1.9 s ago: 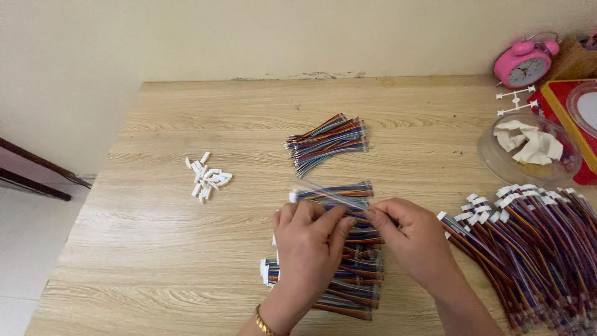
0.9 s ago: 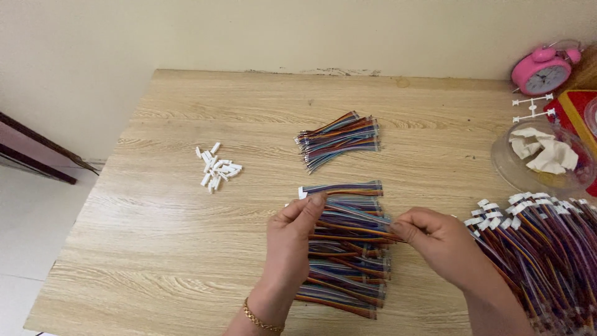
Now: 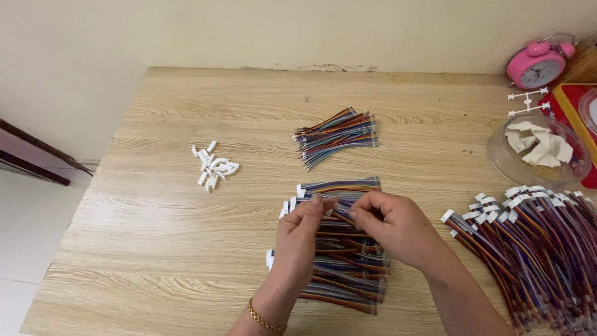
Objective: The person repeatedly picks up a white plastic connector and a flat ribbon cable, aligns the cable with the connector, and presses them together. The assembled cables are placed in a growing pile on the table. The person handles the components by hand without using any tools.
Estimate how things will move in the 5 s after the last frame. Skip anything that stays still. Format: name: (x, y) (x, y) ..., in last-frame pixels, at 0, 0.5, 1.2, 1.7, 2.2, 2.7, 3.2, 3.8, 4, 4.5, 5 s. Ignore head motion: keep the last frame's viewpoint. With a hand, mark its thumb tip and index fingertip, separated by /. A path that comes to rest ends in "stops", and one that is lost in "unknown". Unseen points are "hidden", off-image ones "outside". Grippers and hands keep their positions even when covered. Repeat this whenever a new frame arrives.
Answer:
multicolored ribbon cable: (347, 211) (343, 211) (342, 212) (365, 217) (361, 234) (368, 279) (366, 281) (381, 297) (384, 304) (387, 294) (376, 274)
white plastic connector: hidden hidden hidden (338, 219) (332, 236) (338, 277) (351, 287) (369, 300) (375, 309) (376, 303) (366, 276)
left hand: (316, 199)/(336, 204) (328, 213)/(330, 212) (326, 209)/(328, 210) (315, 213)/(318, 200) (320, 241)/(326, 240) (333, 269)/(340, 270) (339, 270)/(341, 281) (356, 288)/(365, 285) (360, 294)/(367, 292) (361, 287)/(368, 292) (351, 264)/(357, 273)
right hand: (352, 215)/(354, 219) (350, 218)/(353, 220) (341, 214)/(345, 213) (354, 215)/(357, 217) (359, 236)/(362, 235) (365, 283)/(370, 285) (365, 285)/(372, 283) (383, 301)/(391, 301) (391, 309)/(397, 308) (391, 301)/(397, 301) (378, 277)/(385, 277)

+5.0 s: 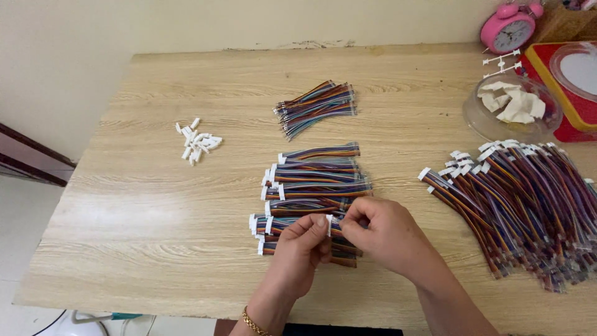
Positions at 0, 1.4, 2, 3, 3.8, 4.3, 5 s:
multicolored ribbon cable: (343, 225) (349, 220) (342, 214) (350, 191) (336, 192) (342, 196) (322, 184)
white plastic connector: (329, 222) (329, 215) (311, 204) (300, 185) (304, 186) (299, 194) (267, 176)
left hand: (321, 218)/(327, 227) (326, 218)/(334, 222) (310, 204)/(316, 210) (298, 185)/(304, 192) (307, 191)/(313, 196) (300, 196)/(306, 199) (275, 184)/(270, 173)
right hand: (344, 226)/(351, 227) (342, 219)/(349, 224) (329, 218)/(334, 207) (315, 192)/(323, 186) (320, 192)/(328, 195) (313, 196)/(318, 199) (348, 113)/(359, 114)

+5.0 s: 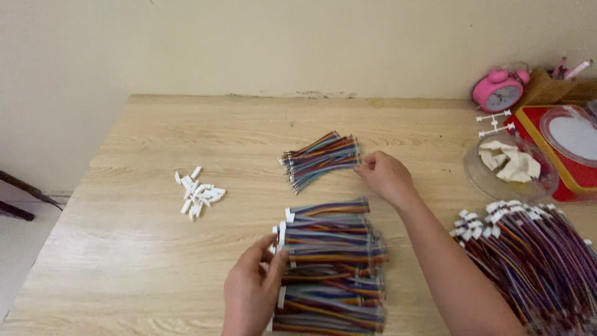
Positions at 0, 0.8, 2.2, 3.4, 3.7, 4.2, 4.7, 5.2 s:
multicolored ribbon cable: (325, 166) (333, 164) (340, 243) (336, 244) (341, 254) (335, 255) (360, 249) (358, 258)
left hand: (286, 252)/(278, 237) (323, 259)/(333, 250) (282, 236)/(295, 236) (315, 247)/(325, 252) (317, 249)/(322, 246) (312, 253)/(317, 250) (179, 200)/(176, 201) (189, 210)/(187, 205)
right hand: (355, 167)/(365, 167) (370, 173)/(374, 170) (391, 250)/(384, 259) (335, 256)/(332, 253) (338, 251)/(331, 248) (331, 253)/(326, 251) (350, 248)/(347, 254) (354, 255)/(351, 262)

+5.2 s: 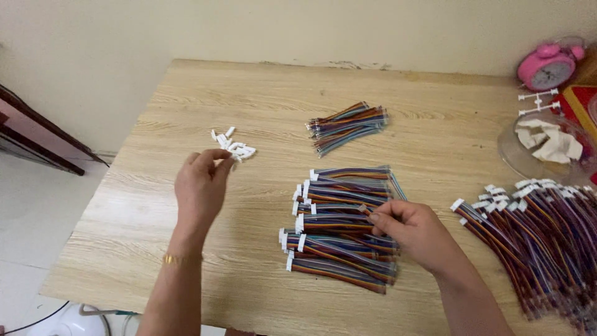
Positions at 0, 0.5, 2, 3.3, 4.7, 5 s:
multicolored ribbon cable: (381, 219) (385, 234) (417, 246) (423, 247) (428, 252) (428, 252)
white plastic connector: (232, 157) (344, 230) (347, 228) (351, 227) (354, 231) (355, 234)
left hand: (229, 162)/(226, 158) (336, 225)/(340, 223) (343, 232)/(349, 217) (346, 231)/(352, 217) (350, 238)/(354, 222) (351, 240)/(356, 224)
right hand: (377, 216)/(373, 224) (374, 234)/(371, 240) (368, 246)/(377, 248) (371, 245)/(379, 246) (377, 249)/(384, 253) (375, 252)/(381, 253)

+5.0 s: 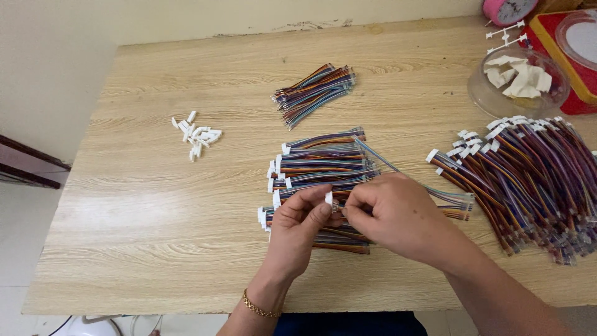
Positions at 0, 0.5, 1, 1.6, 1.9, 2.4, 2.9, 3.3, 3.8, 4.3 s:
multicolored ribbon cable: (401, 205) (400, 204) (391, 203) (389, 203) (391, 202) (390, 201) (393, 202) (389, 199) (381, 200) (382, 209)
right hand: (348, 213)/(355, 213) (352, 214)/(357, 213) (343, 210)/(350, 209) (346, 208)/(348, 212) (343, 208)/(349, 210) (344, 204)/(350, 210) (341, 212)/(345, 206) (337, 213)/(346, 213) (332, 218)/(341, 215) (333, 216)/(339, 213)

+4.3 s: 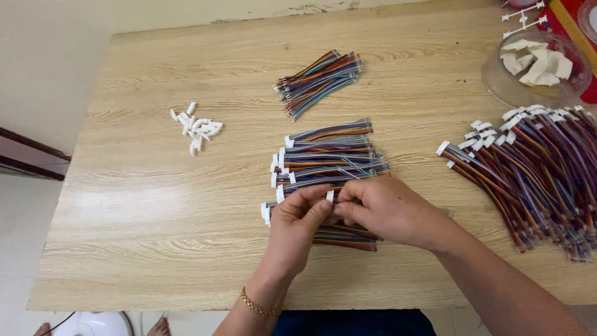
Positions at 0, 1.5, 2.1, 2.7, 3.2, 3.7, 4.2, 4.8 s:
multicolored ribbon cable: hidden (327, 159) (322, 168) (355, 180) (355, 181) (349, 184) (353, 185) (354, 186)
left hand: (326, 203)/(328, 188) (359, 187)/(347, 172) (355, 182)/(359, 183) (313, 169)/(320, 176) (338, 177)/(345, 180) (323, 174)/(341, 186) (336, 180)/(343, 183) (331, 179)/(340, 184)
right hand: (336, 211)/(342, 207) (378, 180)/(377, 180) (372, 187)/(374, 192) (401, 178)/(399, 187) (353, 182)/(349, 182) (356, 187)/(357, 192) (350, 189)/(351, 188) (353, 187)/(353, 190)

